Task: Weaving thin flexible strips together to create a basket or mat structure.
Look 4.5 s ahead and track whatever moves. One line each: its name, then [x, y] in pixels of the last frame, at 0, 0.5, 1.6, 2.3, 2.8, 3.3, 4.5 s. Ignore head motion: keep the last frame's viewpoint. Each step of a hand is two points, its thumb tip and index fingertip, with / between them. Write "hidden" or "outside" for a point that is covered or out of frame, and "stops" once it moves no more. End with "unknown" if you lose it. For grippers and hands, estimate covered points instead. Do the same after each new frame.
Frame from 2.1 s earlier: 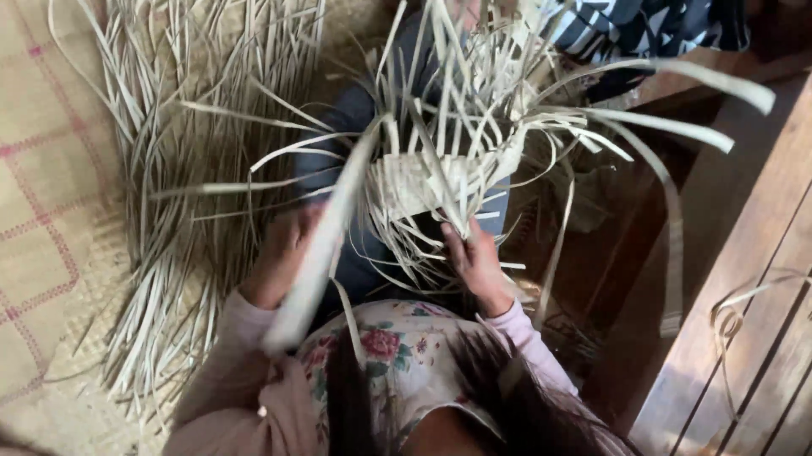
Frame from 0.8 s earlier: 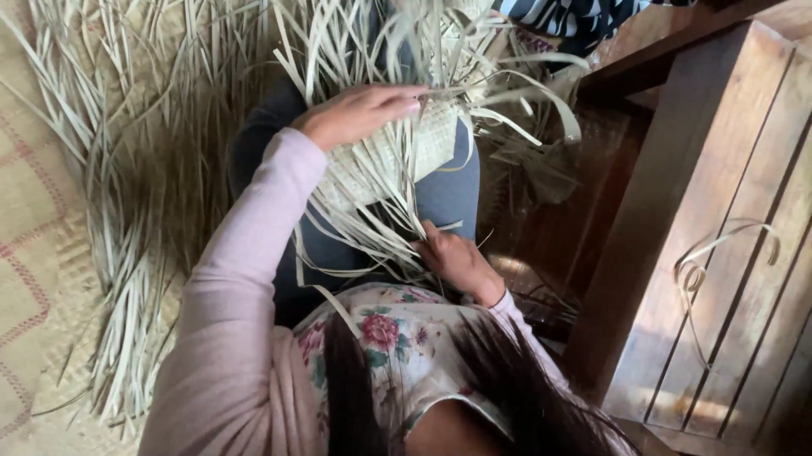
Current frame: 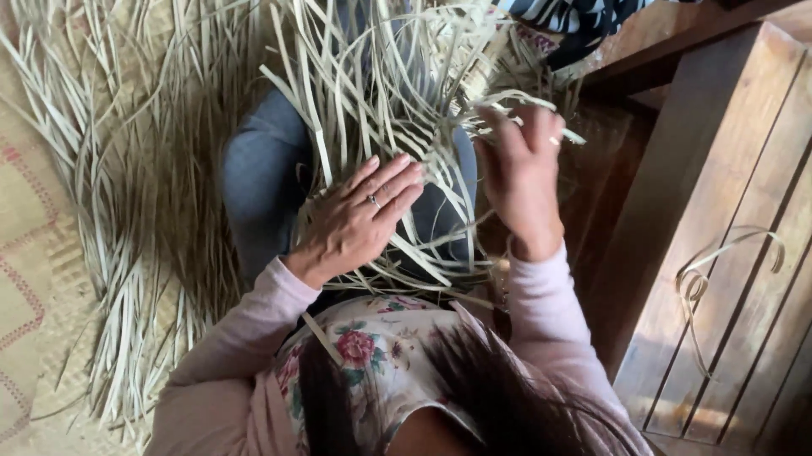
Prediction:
partly woven palm strip mat: [387, 187] [404, 177] [400, 178] [402, 179] [401, 183] [405, 181] [418, 194]
left hand: [397, 204]/[427, 181] [433, 181]/[454, 152] [439, 190]/[433, 194] [418, 188]/[469, 149] [425, 208]/[464, 186] [444, 181]/[473, 142] [453, 155]/[448, 147]
right hand: [468, 140]/[477, 118] [455, 225]/[438, 213] [467, 204]/[464, 158] [501, 209]/[500, 156] [513, 239]/[526, 187] [474, 156]/[480, 148] [468, 197]/[463, 196]

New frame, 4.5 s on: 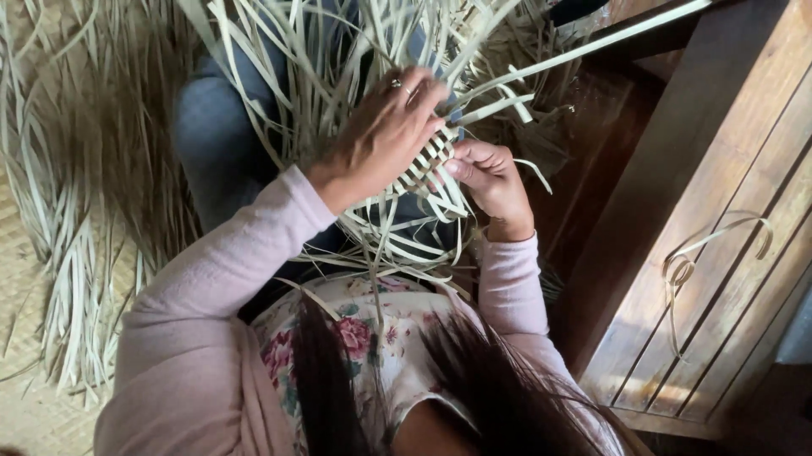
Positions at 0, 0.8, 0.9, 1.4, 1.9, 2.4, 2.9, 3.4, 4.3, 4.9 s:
partly woven palm strip mat: [393, 158] [377, 166] [378, 166] [371, 169] [353, 170] [358, 172] [361, 173] [360, 172] [356, 164] [368, 152]
left hand: [435, 116]/[432, 107] [412, 182]/[411, 183] [408, 186]/[407, 187] [341, 187]/[345, 174] [298, 201]/[302, 188] [321, 184]/[326, 195] [322, 190]/[328, 195] [352, 191]/[344, 213] [375, 208]/[370, 202] [375, 151]/[382, 143]
right hand: [448, 166]/[443, 164] [426, 182]/[441, 182] [430, 173]/[441, 174] [414, 183]/[419, 189] [407, 173]/[406, 173] [395, 185]/[396, 183] [396, 186]/[399, 183] [401, 186]/[405, 184] [402, 181]/[401, 178] [399, 182]/[397, 182]

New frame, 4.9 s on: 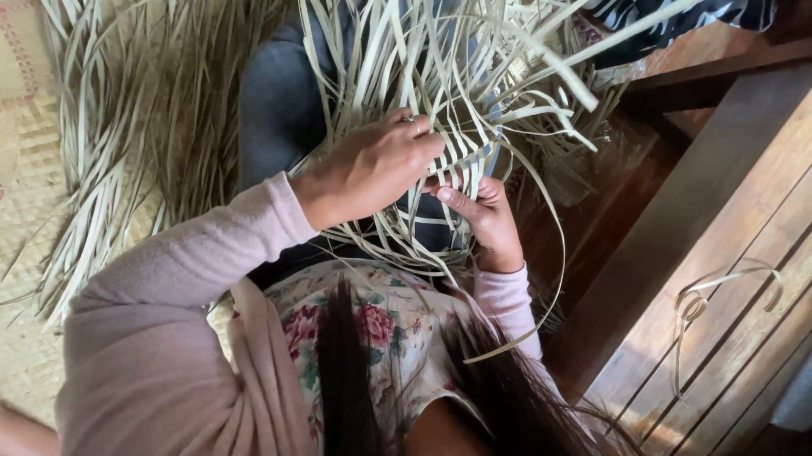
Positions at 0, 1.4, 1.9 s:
partly woven palm strip mat: [412, 158] [393, 170] [394, 175]
left hand: [417, 158]/[427, 152] [310, 132]/[292, 158] [363, 154]/[356, 155]
right hand: [438, 191]/[436, 191] [415, 186]/[428, 171] [412, 178]/[427, 180]

